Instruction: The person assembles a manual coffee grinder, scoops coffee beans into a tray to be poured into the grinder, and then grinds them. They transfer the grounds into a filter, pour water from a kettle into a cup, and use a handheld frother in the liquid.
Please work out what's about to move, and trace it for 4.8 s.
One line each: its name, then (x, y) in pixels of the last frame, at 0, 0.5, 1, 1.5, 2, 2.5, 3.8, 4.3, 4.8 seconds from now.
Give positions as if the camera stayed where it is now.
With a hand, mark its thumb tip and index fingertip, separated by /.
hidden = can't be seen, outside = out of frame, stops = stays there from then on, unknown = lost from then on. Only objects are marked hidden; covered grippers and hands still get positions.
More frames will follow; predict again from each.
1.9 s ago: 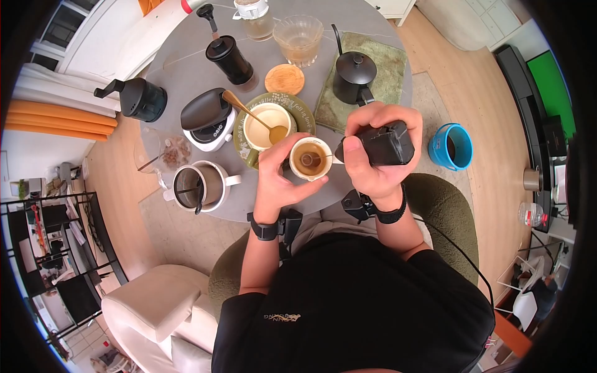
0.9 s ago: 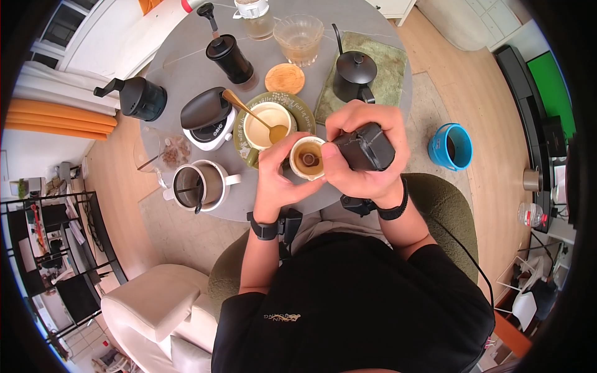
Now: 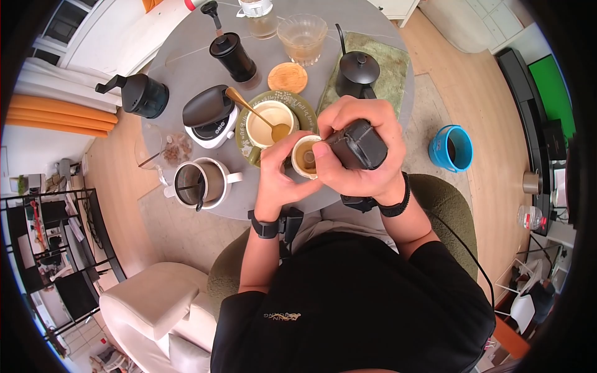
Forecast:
black handheld milk frother: (358, 148) (352, 149) (348, 149) (348, 149) (348, 148) (348, 143) (349, 137) stops

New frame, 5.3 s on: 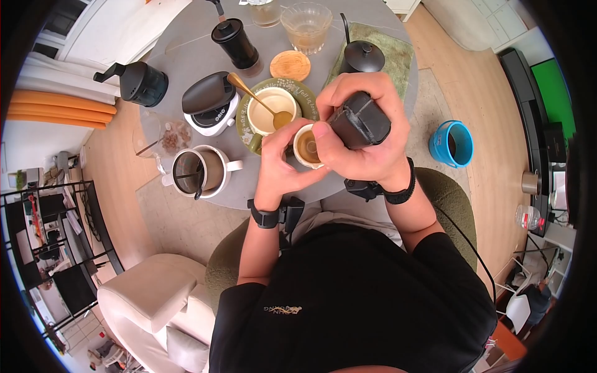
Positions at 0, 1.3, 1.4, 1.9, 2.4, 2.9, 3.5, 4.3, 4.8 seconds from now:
black handheld milk frother: (358, 121) (437, 123) (446, 121) (455, 81) (390, 105) (384, 108) stops
small white pitcher with handle: (307, 146) (314, 147) (314, 147) (314, 146) (314, 147) (312, 148) (319, 144) (314, 91) (298, 85)
long gold spoon: (258, 100) (258, 100) (258, 100) (258, 100) (258, 100) (258, 100) (258, 100) (260, 100) (260, 112)
left hand: (329, 162)/(315, 125) (325, 167)/(312, 124) (327, 166)/(313, 123) (327, 167)/(312, 124) (328, 164)/(314, 124) (326, 169)/(313, 125) (322, 178)/(305, 123) (241, 74)/(241, 66) (240, 94)/(242, 92)
right hand: (318, 127)/(333, 97) (405, 114)/(447, 80) (426, 114)/(463, 83) (443, 77)/(453, 65) (389, 123)/(387, 94) (357, 146)/(355, 143) (353, 137)/(350, 163) (353, 94)/(346, 122) (334, 89)/(328, 114)

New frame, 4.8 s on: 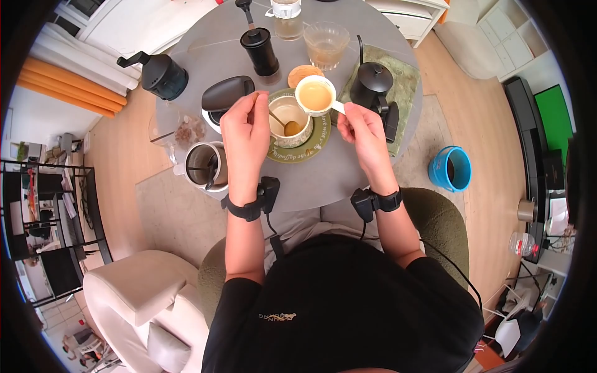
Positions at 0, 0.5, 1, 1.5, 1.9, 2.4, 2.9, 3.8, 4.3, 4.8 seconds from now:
small white pitcher with handle: (315, 95) (297, 96) (291, 98) (290, 97) (289, 93) (288, 88) (294, 89) (305, 71) stops
left hand: (262, 96)/(263, 95) (263, 100)/(261, 97) (266, 98)/(264, 95) (267, 98)/(267, 94) (267, 95)/(265, 89) (263, 91)/(260, 83) (267, 97)/(264, 89) (271, 105)/(270, 100) (266, 103)/(264, 96) (266, 102)/(251, 85)
right hand: (347, 102)/(339, 125) (323, 106)/(318, 114) (313, 114)/(314, 112) (311, 116)/(314, 111) (311, 115)/(313, 108) (311, 112)/(311, 102) (322, 98)/(313, 102) (326, 76)/(316, 87) (338, 91)/(324, 100) (371, 123)/(369, 121)

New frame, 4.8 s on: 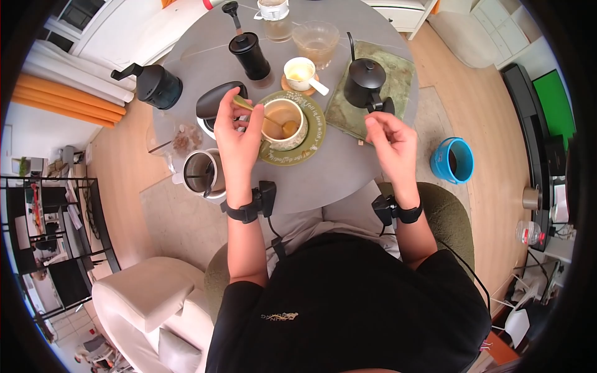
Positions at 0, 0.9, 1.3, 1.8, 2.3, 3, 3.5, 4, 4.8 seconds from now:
black gooseneck kettle: (364, 87) (364, 87) (364, 85) (347, 142) (309, 181) (301, 184) (308, 182) stops
round black kettle lid: (368, 73) (368, 73) (369, 74) (354, 133) (313, 180) (301, 184) (313, 164) (367, 83) (360, 96)
left hand: (259, 106)/(243, 90) (376, 121)/(370, 102) (383, 118)/(380, 111) (341, 165)/(337, 165) (299, 207)/(295, 202) (292, 208)/(281, 203) (291, 210)/(282, 204) (281, 183)/(278, 167) (275, 168)/(261, 146)
right hand: (366, 121)/(364, 118) (363, 72)/(362, 61) (368, 69)/(370, 62) (353, 135)/(364, 126) (313, 187)/(320, 175) (301, 188)/(307, 175) (322, 158)/(330, 147) (368, 75)/(378, 71) (348, 84)/(351, 73)

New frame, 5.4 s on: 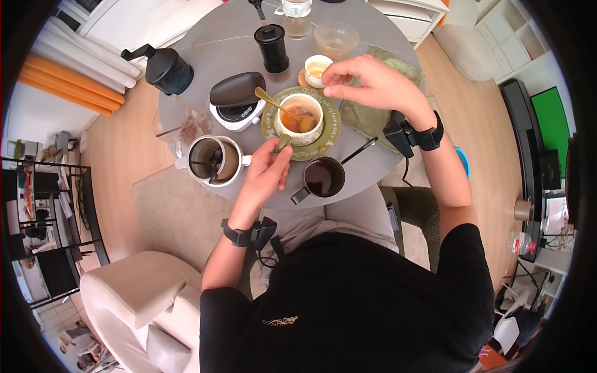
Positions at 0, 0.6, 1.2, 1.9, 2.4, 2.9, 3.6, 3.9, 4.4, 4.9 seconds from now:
long gold spoon: (282, 108) (282, 108) (290, 104) (323, 102) (367, 137) (359, 165) (347, 179) (346, 180) (355, 187) (357, 185)
floral cup with green handle: (299, 118) (303, 117) (302, 116) (298, 116) (306, 139) (308, 146) (313, 154) (315, 157) (325, 165) (332, 173)
left hand: (290, 148)/(291, 150) (287, 132)/(293, 148) (287, 130)/(289, 151) (267, 138)/(271, 163) (273, 165)/(273, 181) (292, 180)/(277, 183) (300, 195)/(281, 189) (301, 197)/(284, 192) (305, 201)/(288, 198) (313, 205)/(295, 205)
right hand: (326, 93)/(325, 86) (310, 96)/(309, 84) (260, 93)/(267, 88) (355, 84)/(342, 82) (438, 153)/(411, 134) (386, 164)/(383, 159) (357, 187)/(361, 178) (353, 192)/(358, 182) (356, 199)/(362, 187) (359, 203)/(366, 191)

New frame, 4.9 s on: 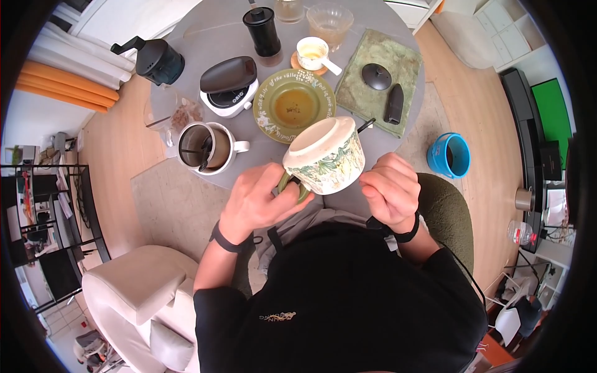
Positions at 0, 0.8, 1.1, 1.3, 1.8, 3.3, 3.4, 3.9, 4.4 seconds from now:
long gold spoon: (352, 168) (355, 165) (367, 98) (318, 99) (313, 96) (305, 89) stops
floral cup with green handle: (325, 156) (299, 124) (284, 99) (291, 102) stops
black gooseneck kettle: (366, 126) (366, 126) (366, 126) (366, 126) (366, 126) (366, 126) (317, 159) (313, 161) (312, 164)
round black kettle lid: (376, 76) (376, 76) (376, 76) (376, 76) (376, 76) (380, 70) (371, 81) (316, 156) (314, 159)
left hand: (306, 191)/(286, 191) (288, 163)/(270, 165) (251, 118)/(258, 141) (260, 118)/(268, 136) (266, 116)/(274, 133) (298, 189)/(293, 178) (302, 190)/(295, 180) (304, 191)/(296, 183) (305, 191)/(299, 183)
right hand: (354, 188)/(362, 174) (384, 174)/(382, 166) (440, 106)/(416, 97) (361, 91)/(346, 84) (350, 91)/(346, 77) (387, 68)/(390, 65) (380, 84)/(383, 78) (325, 167)/(326, 156) (311, 169)/(312, 151)

